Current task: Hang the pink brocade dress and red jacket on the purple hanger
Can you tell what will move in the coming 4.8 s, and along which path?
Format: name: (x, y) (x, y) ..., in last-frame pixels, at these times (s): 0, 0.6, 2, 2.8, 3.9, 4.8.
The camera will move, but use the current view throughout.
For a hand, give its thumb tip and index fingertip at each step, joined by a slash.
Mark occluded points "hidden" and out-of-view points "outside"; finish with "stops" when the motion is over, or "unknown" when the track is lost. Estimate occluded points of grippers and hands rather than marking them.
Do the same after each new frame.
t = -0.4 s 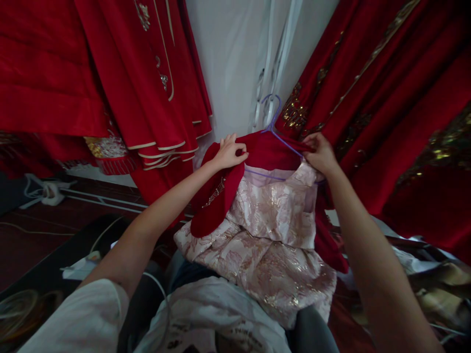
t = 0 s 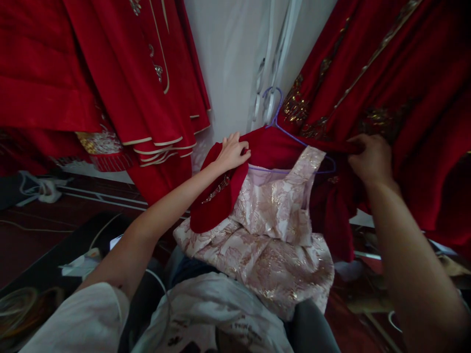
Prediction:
pink brocade dress: (261, 237) (255, 254) stops
red jacket: (261, 155) (267, 157) (269, 158) (264, 176) (264, 173) (265, 178)
purple hanger: (275, 143) (273, 136) (270, 142) (272, 124) stops
left hand: (249, 152)/(245, 153) (253, 156)/(248, 157) (232, 122)/(225, 128) (256, 174)/(259, 169) (262, 176)/(260, 174) (254, 177)/(257, 171)
right hand: (354, 155)/(345, 144) (298, 184)/(295, 177) (341, 130)/(337, 140) (263, 174)/(267, 169) (267, 173)/(267, 164) (261, 188)/(269, 169)

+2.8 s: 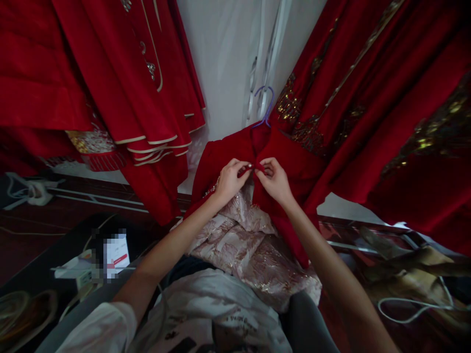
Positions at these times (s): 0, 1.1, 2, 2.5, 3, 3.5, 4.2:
left hand: (250, 171)/(253, 166) (255, 172)/(254, 171) (249, 174)/(252, 167) (252, 187)/(255, 190) (235, 188)/(237, 190) (225, 182)/(218, 174) (226, 182)/(224, 176)
right hand: (256, 170)/(260, 165) (260, 169)/(261, 161) (255, 184)/(262, 165) (270, 190)/(269, 181) (239, 197)/(246, 188) (251, 191)/(252, 181) (230, 179)/(225, 174)

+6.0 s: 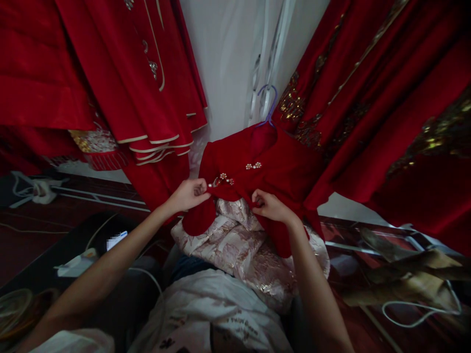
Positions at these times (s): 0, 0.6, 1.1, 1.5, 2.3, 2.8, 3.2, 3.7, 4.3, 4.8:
left hand: (212, 198)/(207, 199) (228, 216)/(224, 214) (232, 215)/(230, 214) (233, 216)/(230, 214) (229, 215)/(230, 215) (214, 195)/(215, 194) (233, 214)/(229, 212) stops
right hand: (255, 210)/(255, 204) (239, 216)/(238, 206) (234, 211)/(234, 207) (234, 210)/(235, 206) (235, 208)/(233, 207) (259, 195)/(258, 194) (239, 213)/(235, 207) stops

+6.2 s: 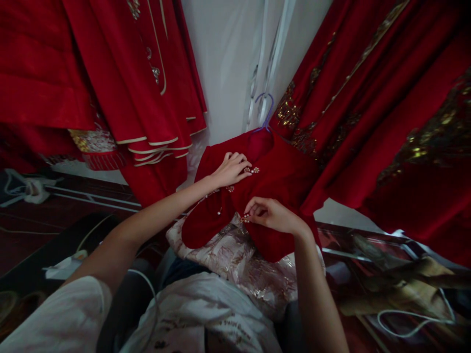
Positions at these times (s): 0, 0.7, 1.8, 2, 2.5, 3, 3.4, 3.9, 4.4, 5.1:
pink brocade dress: (249, 265) (249, 265) (249, 265) (249, 265) (251, 235) (250, 239) (254, 241) stops
red jacket: (252, 188) (254, 190) (264, 160) (189, 205) stops
purple hanger: (264, 127) (264, 127) (264, 149) (264, 149) (264, 149) (262, 149) (262, 149) (262, 154) stops
right hand: (249, 218)/(247, 215) (261, 205)/(260, 197) (323, 149)/(319, 171) (317, 156)/(316, 166) (312, 160)/(309, 161) (315, 192)/(314, 195) (318, 175)/(314, 177) (358, 189)/(359, 187) (349, 174)/(348, 169) (300, 160)/(302, 156)

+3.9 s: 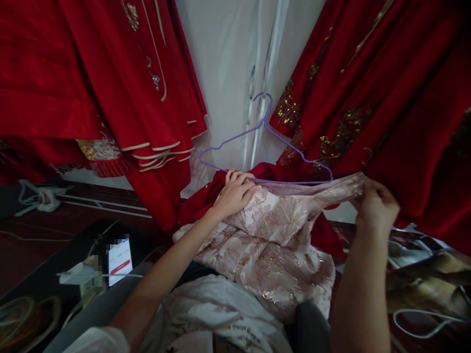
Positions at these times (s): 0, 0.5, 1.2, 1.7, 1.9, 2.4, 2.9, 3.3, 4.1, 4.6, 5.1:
pink brocade dress: (261, 243) (262, 242) (261, 243) (255, 236) (256, 237) (257, 237) (257, 239) (255, 235) stops
left hand: (258, 190)/(257, 192) (256, 188)/(256, 190) (250, 181)/(255, 184) (189, 165)/(193, 170) (194, 156)/(198, 161) (201, 161)/(204, 164) (196, 165)/(196, 168) (198, 160)/(198, 166) (194, 162)/(194, 167) (216, 141)/(216, 146) (212, 203)/(217, 194)
right hand: (363, 185)/(365, 182) (354, 170)/(352, 165) (302, 158)/(304, 154) (308, 156)/(310, 158) (310, 155)/(313, 156) (308, 156)/(311, 158) (310, 155)/(314, 156) (310, 155)/(313, 156) (310, 155)/(313, 156) (308, 156)/(310, 158) (302, 158)/(305, 162)

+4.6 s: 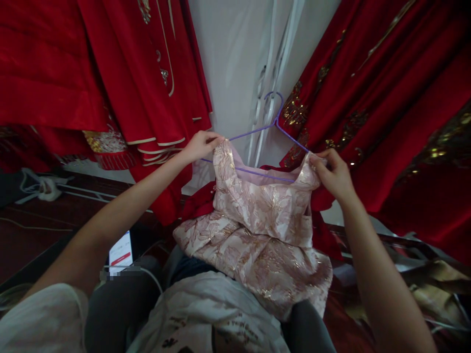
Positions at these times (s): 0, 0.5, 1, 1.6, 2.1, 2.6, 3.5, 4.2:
red jacket: (200, 203) (200, 203) (203, 202) (201, 192) (219, 160) (232, 170) (233, 173) (262, 154)
left hand: (223, 139)/(222, 143) (215, 201)/(219, 192) (212, 194)/(212, 190) (203, 167)/(206, 170) (232, 108)/(232, 115) (236, 192)/(248, 181) (250, 150)/(239, 141) (236, 150)/(240, 145)
right hand: (313, 158)/(315, 161) (307, 160)/(310, 164) (305, 160)/(307, 164) (307, 155)/(314, 165) (312, 151)/(320, 162) (303, 153)/(306, 166) (280, 160)/(280, 161) (350, 152)/(351, 148)

